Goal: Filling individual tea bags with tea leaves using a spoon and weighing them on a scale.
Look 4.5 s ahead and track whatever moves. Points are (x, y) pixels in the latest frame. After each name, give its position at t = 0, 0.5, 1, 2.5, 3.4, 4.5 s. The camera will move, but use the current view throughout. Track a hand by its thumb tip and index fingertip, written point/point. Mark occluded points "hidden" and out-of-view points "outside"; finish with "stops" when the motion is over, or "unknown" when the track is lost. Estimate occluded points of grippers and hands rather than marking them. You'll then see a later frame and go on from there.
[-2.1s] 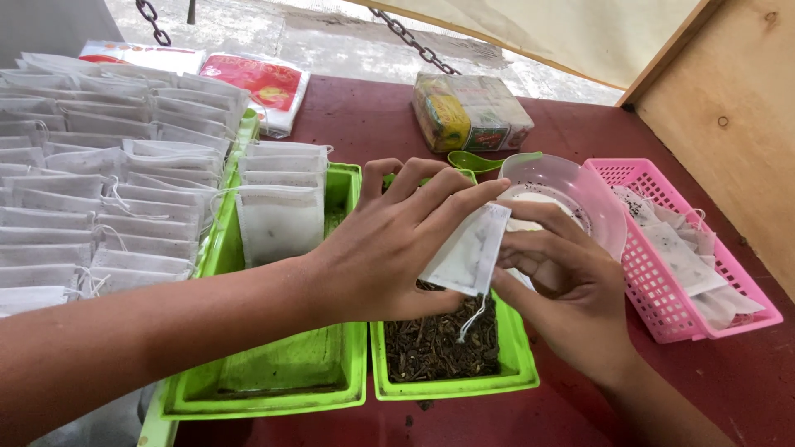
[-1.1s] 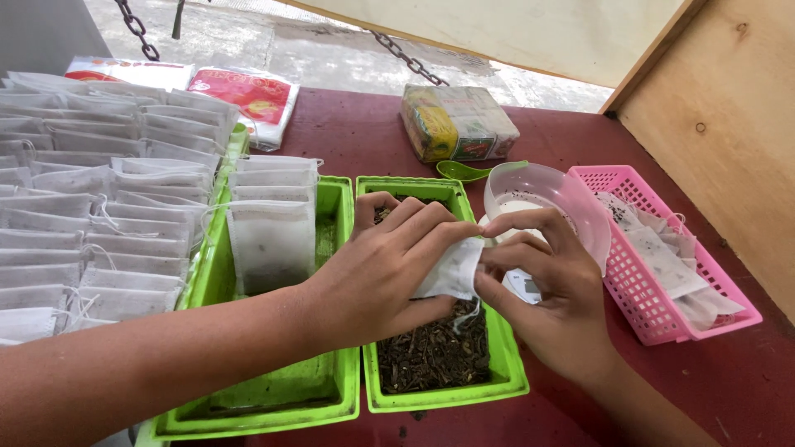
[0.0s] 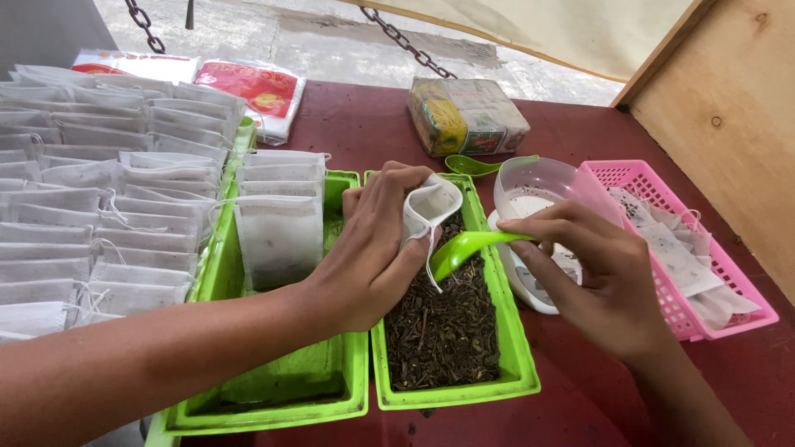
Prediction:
white drawstring tea bag: (427, 211) (426, 209) (426, 208) (425, 209) (430, 220) (442, 259)
green plastic spoon: (472, 246) (468, 324) (481, 270) (467, 276) (490, 247) (483, 252)
left hand: (426, 232)/(433, 192) (426, 227)/(429, 187) (427, 227)/(433, 193) (428, 226)/(432, 198) (438, 239)/(439, 200) (456, 288)/(460, 235)
right hand: (512, 248)/(501, 229) (498, 300)/(480, 295) (529, 251)/(513, 245) (497, 291)/(488, 289) (541, 244)/(544, 235) (513, 271)/(510, 260)

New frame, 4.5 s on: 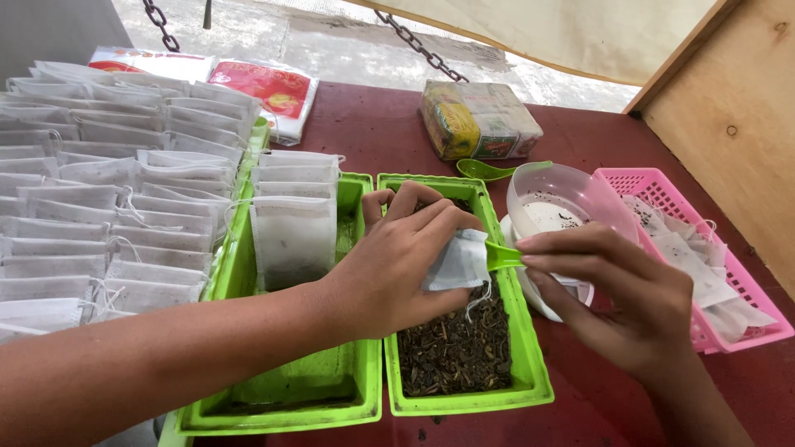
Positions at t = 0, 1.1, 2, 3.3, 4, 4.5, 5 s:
white drawstring tea bag: (457, 262) (426, 243) (453, 318) (525, 243) (525, 250) (520, 246) (511, 254)
green plastic spoon: (501, 257) (539, 204) hidden (454, 283) stops
left hand: (470, 292)/(476, 239) (426, 238)/(468, 195) (450, 309)/(537, 240) (470, 280)/(473, 257) (483, 281)/(467, 259) (483, 274)/(451, 269) (482, 273)/(462, 266)
right hand: (530, 277)/(528, 265) (563, 226)/(590, 234) (482, 318)/(492, 300) (532, 265)/(534, 231) (502, 275)/(500, 244) (514, 273)/(507, 240) (515, 265)/(517, 261)

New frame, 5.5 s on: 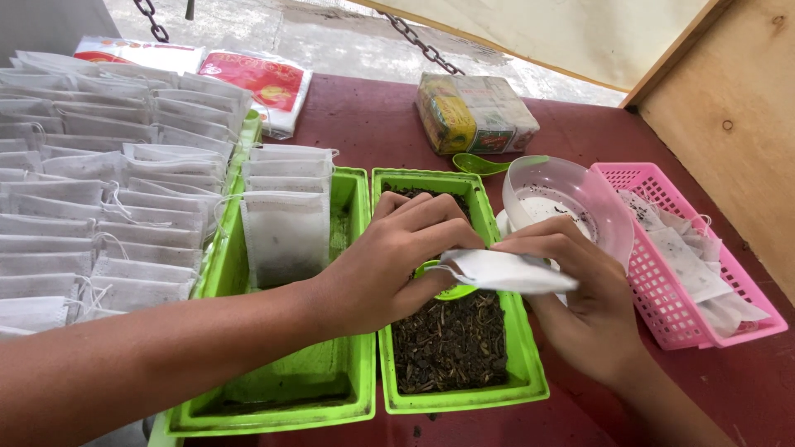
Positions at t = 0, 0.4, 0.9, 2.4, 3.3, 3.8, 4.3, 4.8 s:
white drawstring tea bag: (507, 271) (487, 274) (485, 272) (502, 246) (498, 226) (499, 235) (510, 255) (487, 278)
left hand: (466, 269)/(477, 256) (448, 272)/(459, 246) (462, 256)/(432, 284) (475, 280)/(471, 262) (474, 275)/(462, 276) (474, 278)/(468, 269) (490, 279)/(477, 267) (470, 268)/(471, 255)
right hand: (509, 264)/(496, 251) (501, 280)/(492, 275) (498, 278)/(499, 287) (510, 273)/(506, 262) (491, 274)/(488, 274) (494, 279)/(508, 233) (510, 272)/(524, 238) (498, 269)/(487, 260)

